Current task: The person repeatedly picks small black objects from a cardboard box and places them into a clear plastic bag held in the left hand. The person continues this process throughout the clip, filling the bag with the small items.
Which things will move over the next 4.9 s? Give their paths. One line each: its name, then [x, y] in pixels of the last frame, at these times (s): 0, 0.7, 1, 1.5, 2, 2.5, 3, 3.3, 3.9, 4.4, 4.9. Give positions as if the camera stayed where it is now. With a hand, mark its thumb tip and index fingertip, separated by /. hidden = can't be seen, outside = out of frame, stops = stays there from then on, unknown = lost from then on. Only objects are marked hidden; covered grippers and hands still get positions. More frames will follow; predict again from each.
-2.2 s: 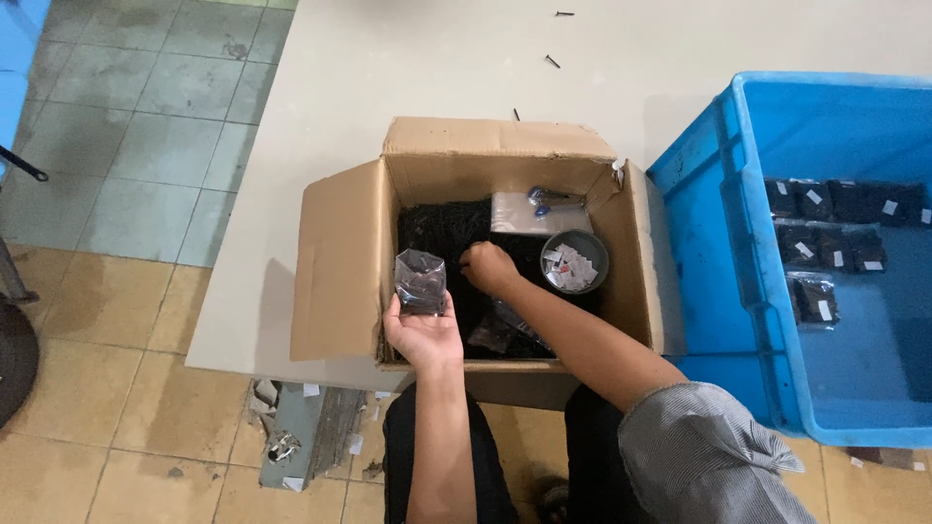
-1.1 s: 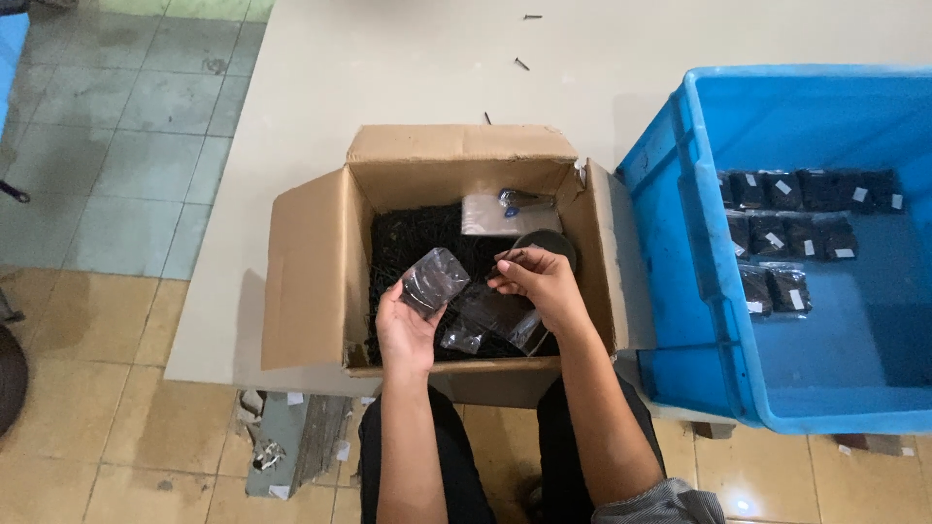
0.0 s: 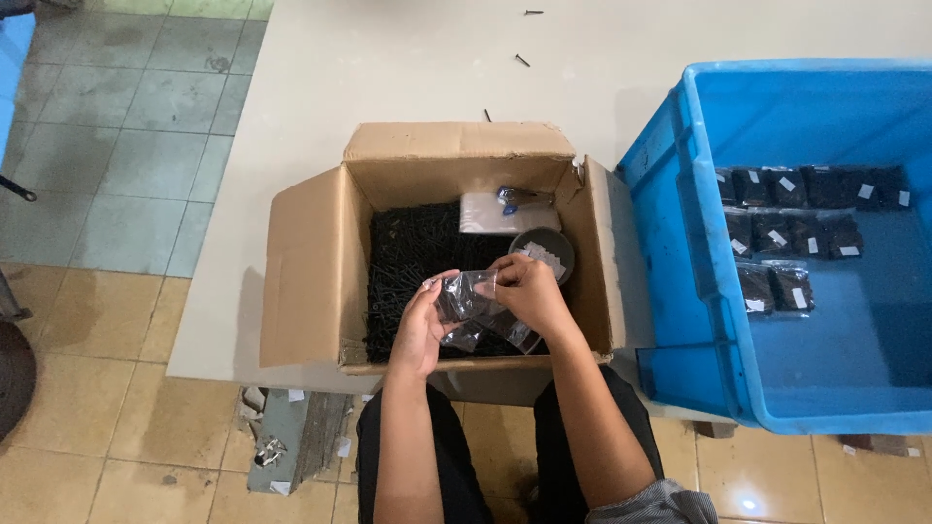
clear plastic bag of black screws: [463, 295] [387, 274] [388, 278] [381, 282] stops
left hand: [441, 281]/[456, 270] [351, 290]/[363, 284] [355, 293]/[367, 287] stops
right hand: [480, 288]/[486, 290] [445, 236]/[444, 237] [466, 255]/[466, 258] [454, 259]/[460, 257] [432, 267]/[430, 259] [436, 269]/[440, 269] [459, 285]/[460, 279] [444, 270]/[448, 267] [438, 271]/[438, 277] [436, 270]/[443, 273] [440, 268]/[443, 271]

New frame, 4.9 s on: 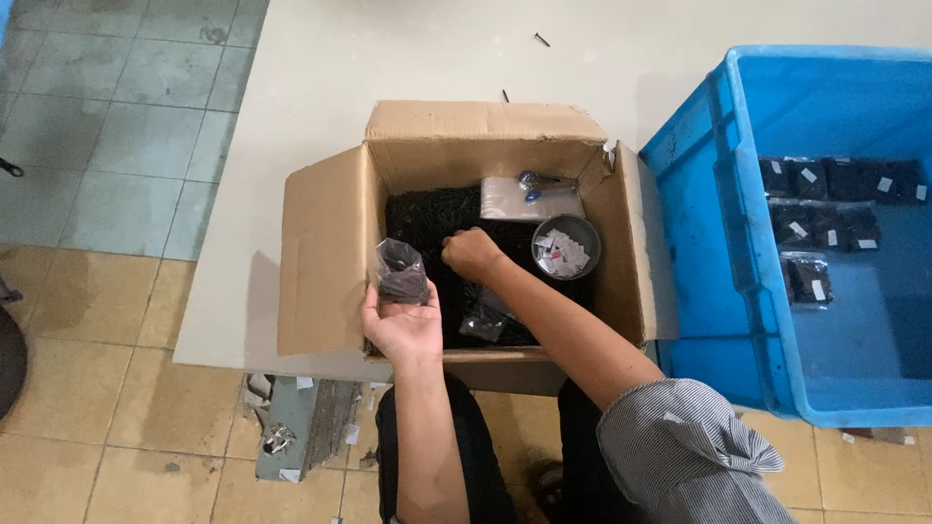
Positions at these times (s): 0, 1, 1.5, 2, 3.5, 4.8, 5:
clear plastic bag of black screws: [400, 274] [449, 284] [452, 286] [477, 296] [409, 273] [384, 286] [383, 284]
small bunch of black screws: hidden [517, 265] [492, 277] [496, 283] hidden hidden hidden
left hand: [368, 283]/[382, 282] [408, 278]/[428, 270] [412, 282]/[430, 267] [453, 288]/[462, 271] [382, 277]/[398, 266] [348, 296]/[375, 283] [348, 296]/[376, 284]
right hand: [452, 256]/[455, 259] [513, 266]/[514, 264] [485, 286]/[488, 284] [488, 296]/[491, 286] [454, 240]/[459, 240] [446, 286]/[447, 279] [444, 285]/[449, 278]

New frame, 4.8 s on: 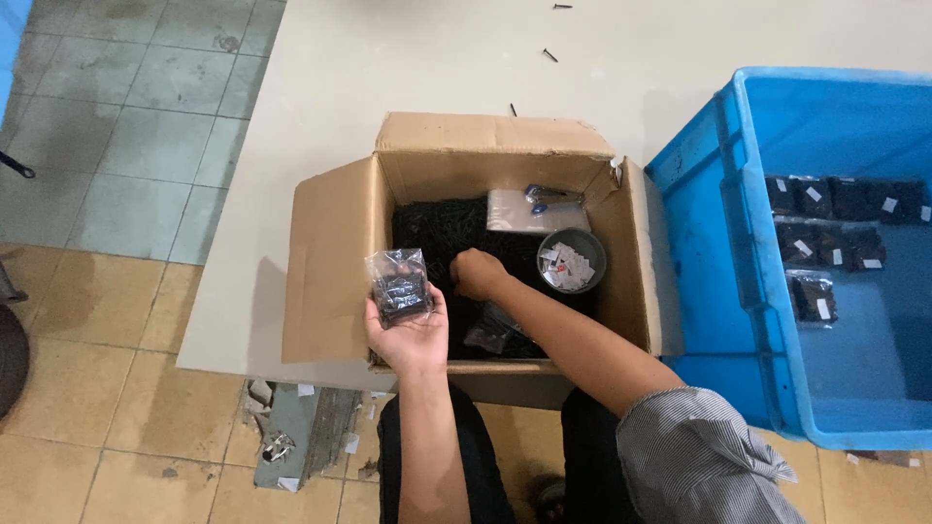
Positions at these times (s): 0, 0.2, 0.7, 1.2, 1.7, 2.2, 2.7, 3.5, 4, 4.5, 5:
clear plastic bag of black screws: [399, 287] [398, 285] [421, 281] [480, 312] [466, 299] [472, 288] [504, 304] [499, 304] [421, 281] [403, 287] [405, 288]
small bunch of black screws: hidden hidden hidden hidden [494, 290] [549, 253] [542, 292] hidden hidden hidden hidden
left hand: [363, 295]/[390, 283] [363, 296]/[390, 284] [379, 285]/[405, 279] [446, 290]/[486, 297] [423, 288]/[484, 264] [439, 285]/[457, 263] [461, 294]/[494, 275] [461, 287]/[495, 276] [378, 294]/[404, 273] [365, 305]/[386, 284] [362, 303]/[390, 286]
right hand: [456, 289]/[458, 282] [455, 288]/[459, 282] [457, 267]/[463, 265] [498, 319]/[495, 313] [497, 294]/[488, 294] [542, 255]/[546, 255] [542, 295]/[553, 305] [529, 294]/[521, 291] [464, 255]/[463, 255] [454, 285]/[455, 281] [473, 283]/[468, 281]

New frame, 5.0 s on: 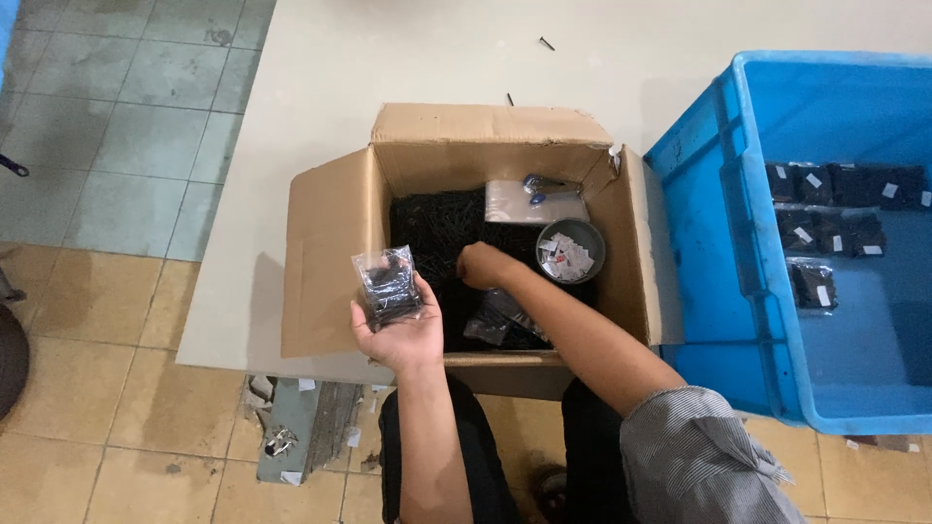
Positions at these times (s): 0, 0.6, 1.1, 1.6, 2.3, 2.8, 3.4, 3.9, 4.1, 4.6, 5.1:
clear plastic bag of black screws: [389, 285] [391, 285] [422, 276] [469, 302] [470, 324] [481, 329] [473, 301] [481, 309] [485, 307] [474, 299] [419, 280]
small bunch of black screws: hidden hidden [485, 224] [543, 259] [535, 276] [520, 307] [534, 266] [515, 292] hidden hidden hidden
left hand: [346, 301]/[374, 283] [354, 301]/[378, 280] [382, 275]/[409, 267] [428, 278]/[469, 283] [430, 293]/[482, 299] [440, 289]/[492, 304] [428, 278]/[471, 277] [439, 284]/[481, 279] [445, 284]/[484, 278] [435, 280]/[473, 275] [378, 287]/[407, 256]
right hand: [462, 279]/[458, 277] [467, 286]/[466, 287] [481, 234]/[480, 225] [528, 273]/[541, 279] [534, 296]/[534, 287] [522, 312]/[514, 315] [529, 282]/[530, 273] [513, 306]/[510, 302] [515, 301]/[509, 303] [515, 280]/[514, 280] [463, 251]/[466, 252]

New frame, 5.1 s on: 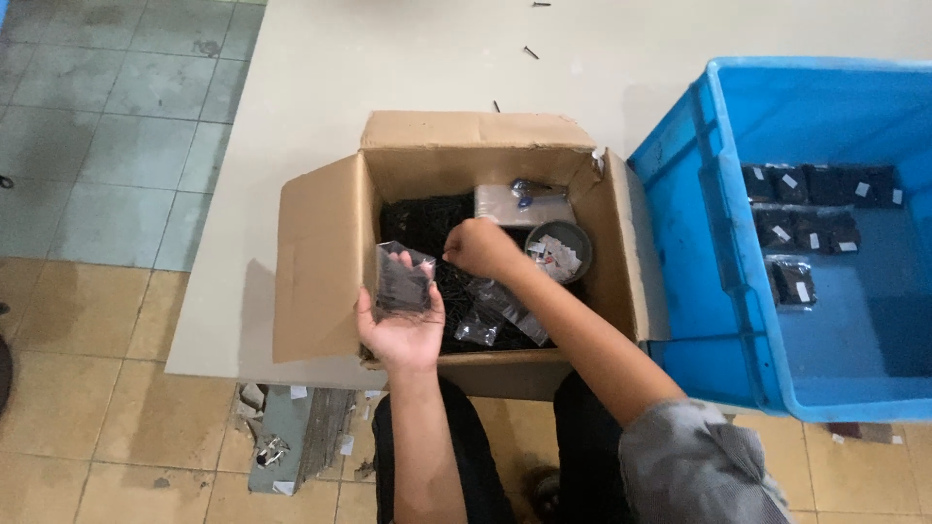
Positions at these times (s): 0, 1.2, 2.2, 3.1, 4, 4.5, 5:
clear plastic bag of black screws: [403, 281] [387, 283] [465, 306] [455, 301] [480, 302] [444, 294] [477, 304]
small bunch of black screws: hidden hidden [499, 293] [507, 265] [512, 272] [508, 287] [507, 289]
left hand: [363, 288]/[392, 257] [351, 289]/[375, 265] [428, 286]/[466, 286] [417, 287]/[453, 281] [436, 285]/[467, 286] [398, 291]/[442, 274] [435, 298]/[465, 285]
right hand: [448, 252]/[451, 253] [456, 271]/[454, 274] [493, 305]/[487, 295] [492, 270]/[494, 263] [508, 287]/[500, 273] [516, 300]/[516, 284] [514, 294]/[504, 291]

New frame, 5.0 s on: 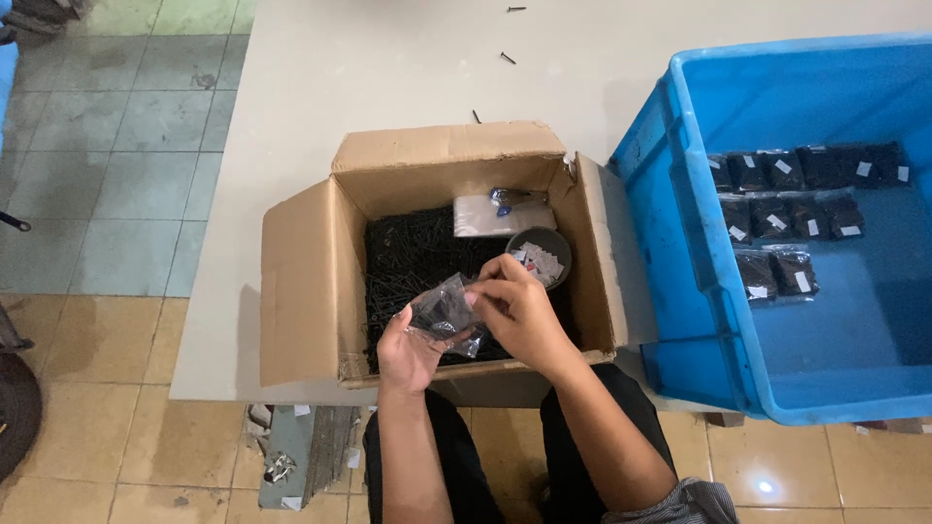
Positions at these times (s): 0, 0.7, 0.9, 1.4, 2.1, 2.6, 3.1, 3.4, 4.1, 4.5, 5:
clear plastic bag of black screws: [443, 309] [439, 308] [434, 309] [382, 294] [378, 297] [380, 298] [383, 298] [393, 296] [428, 299] [433, 298] [425, 297]
small bunch of black screws: hidden hidden hidden hidden hidden hidden [451, 242] [449, 230] [447, 272] [444, 267] [435, 267]
left hand: [407, 305]/[436, 290] [401, 296]/[434, 287] [399, 296]/[429, 288] [348, 302]/[369, 276] [343, 305]/[365, 279] [345, 304]/[366, 281] [347, 304]/[368, 279] [359, 298]/[381, 279] [399, 294]/[419, 286] [399, 291]/[423, 283] [389, 292]/[411, 284]
right hand: [471, 297]/[462, 295] [468, 298]/[446, 289] [456, 311]/[437, 293] [465, 248]/[467, 249] [469, 262]/[478, 262] [464, 262]/[474, 264] [445, 249]/[454, 253] [442, 239]/[445, 242] [445, 297]/[452, 289] [440, 280]/[444, 280] [433, 275]/[432, 274]

